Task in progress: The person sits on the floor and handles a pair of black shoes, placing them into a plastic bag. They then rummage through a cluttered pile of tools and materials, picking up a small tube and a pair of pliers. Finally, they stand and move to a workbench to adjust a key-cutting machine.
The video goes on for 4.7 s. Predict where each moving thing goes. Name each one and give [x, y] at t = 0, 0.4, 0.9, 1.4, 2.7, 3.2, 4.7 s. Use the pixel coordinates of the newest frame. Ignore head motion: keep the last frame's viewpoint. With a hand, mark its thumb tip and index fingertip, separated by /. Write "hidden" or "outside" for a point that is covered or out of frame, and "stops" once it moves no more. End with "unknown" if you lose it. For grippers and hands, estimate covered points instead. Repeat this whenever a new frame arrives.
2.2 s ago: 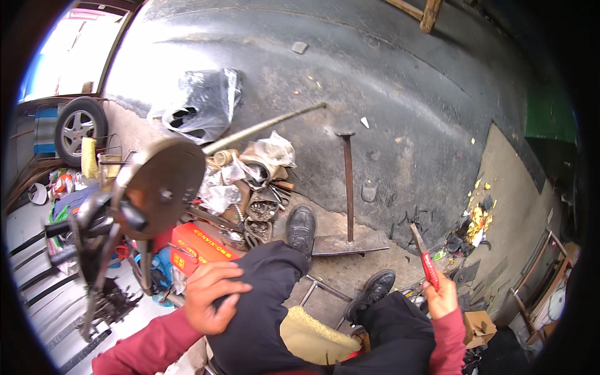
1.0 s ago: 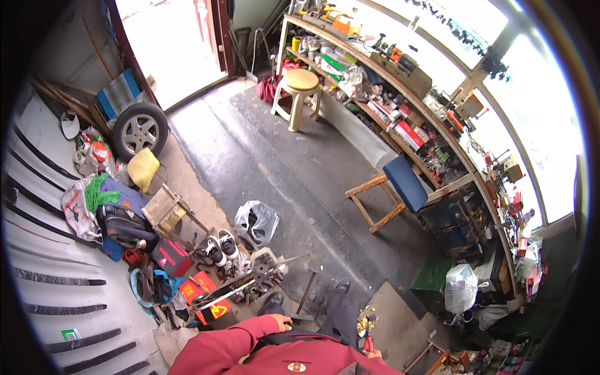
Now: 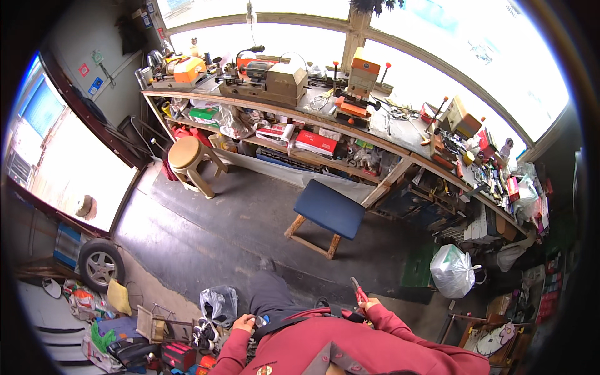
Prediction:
red-handled pliers: [359, 292] [303, 230] [227, 141] [202, 96] [204, 88] stops
left hand: [254, 318]/[254, 316] [211, 263]/[213, 262] [189, 245]/[192, 244] [184, 214]/[187, 217] [163, 173]/[166, 175] [194, 174]/[197, 175] [288, 196]/[289, 198]
right hand: [358, 303]/[357, 303] [305, 248]/[304, 251] [236, 162]/[234, 169] [207, 110]/[205, 116] [201, 151]/[208, 160] [243, 238]/[257, 236] [326, 259]/[334, 258]

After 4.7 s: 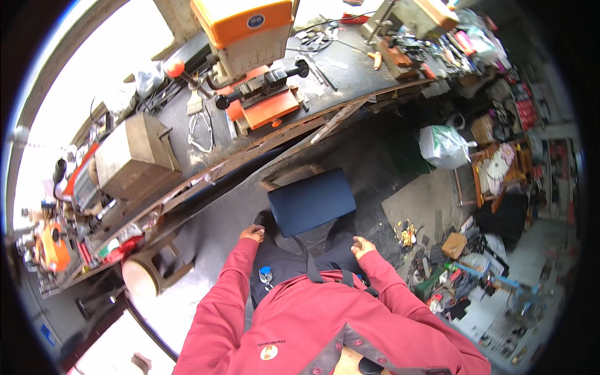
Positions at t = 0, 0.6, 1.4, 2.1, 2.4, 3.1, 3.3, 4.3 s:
wooden stool with blue padded seat: [310, 202] [310, 203] [314, 228] [317, 213] [317, 213] hidden hidden hidden
yellow-handled brush: [195, 101] [195, 101] [195, 101] [195, 101] [195, 101] [195, 101] [195, 101] [181, 82]
left hand: [262, 228]/[263, 226] [280, 219]/[270, 223] [284, 244]/[269, 235] [318, 231]/[313, 224] [287, 223]/[285, 218] [274, 183]/[276, 181] [197, 126]/[199, 118] [172, 82]/[164, 79]
right hand: [352, 248]/[354, 238] [341, 197]/[349, 196] [346, 215]/[352, 199] [339, 72]/[338, 61] [344, 76]/[343, 67] [353, 78]/[351, 70] [354, 80]/[351, 72] [369, 95]/[365, 86]

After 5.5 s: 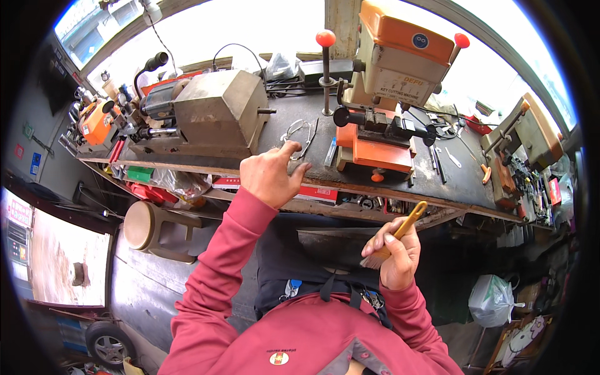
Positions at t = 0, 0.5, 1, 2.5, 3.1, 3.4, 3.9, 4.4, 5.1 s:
yellow-handled brush: [394, 236] [375, 225] [364, 211] [421, 120] [411, 111] [410, 110] [393, 113] [399, 112] [397, 117]
clear glasses: [299, 138] [297, 142] [203, 72] [199, 80] stops
left hand: [306, 165]/[295, 153] [291, 162]/[283, 159] [199, 102]/[189, 100] [305, 173]/[305, 162] [307, 167]/[309, 155] [307, 169]/[311, 158] [307, 169]/[311, 161] stops
right hand: [389, 236]/[391, 226] [365, 227]/[359, 223] [351, 216]/[344, 210] [418, 123]/[413, 111] [408, 117]/[404, 108] [407, 118]/[401, 109] [391, 116]/[388, 108] [397, 117]/[394, 113] [391, 121]/[387, 115]

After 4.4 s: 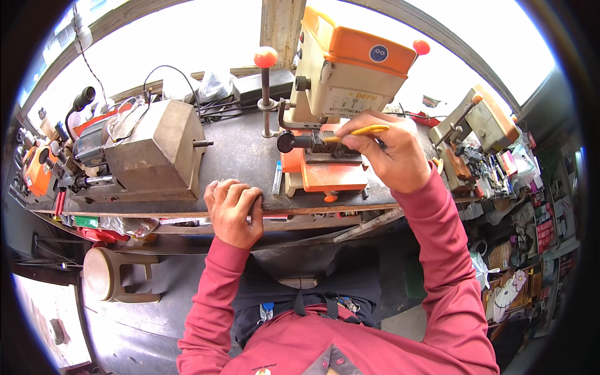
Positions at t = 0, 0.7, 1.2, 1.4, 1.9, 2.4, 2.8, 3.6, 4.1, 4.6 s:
yellow-handled brush: [352, 134] [350, 139] [387, 144] [363, 149] [344, 151] [326, 149] [330, 146] [298, 135] [322, 143] [311, 157]
right hand: [350, 138]/[346, 133] [342, 142]/[338, 137] [383, 143]/[382, 140] [360, 152]/[359, 149] [341, 151]/[340, 150] [321, 147]/[321, 143] [330, 141]/[328, 140] [289, 132]/[292, 126] [313, 140]/[314, 138] [311, 157]/[305, 157]

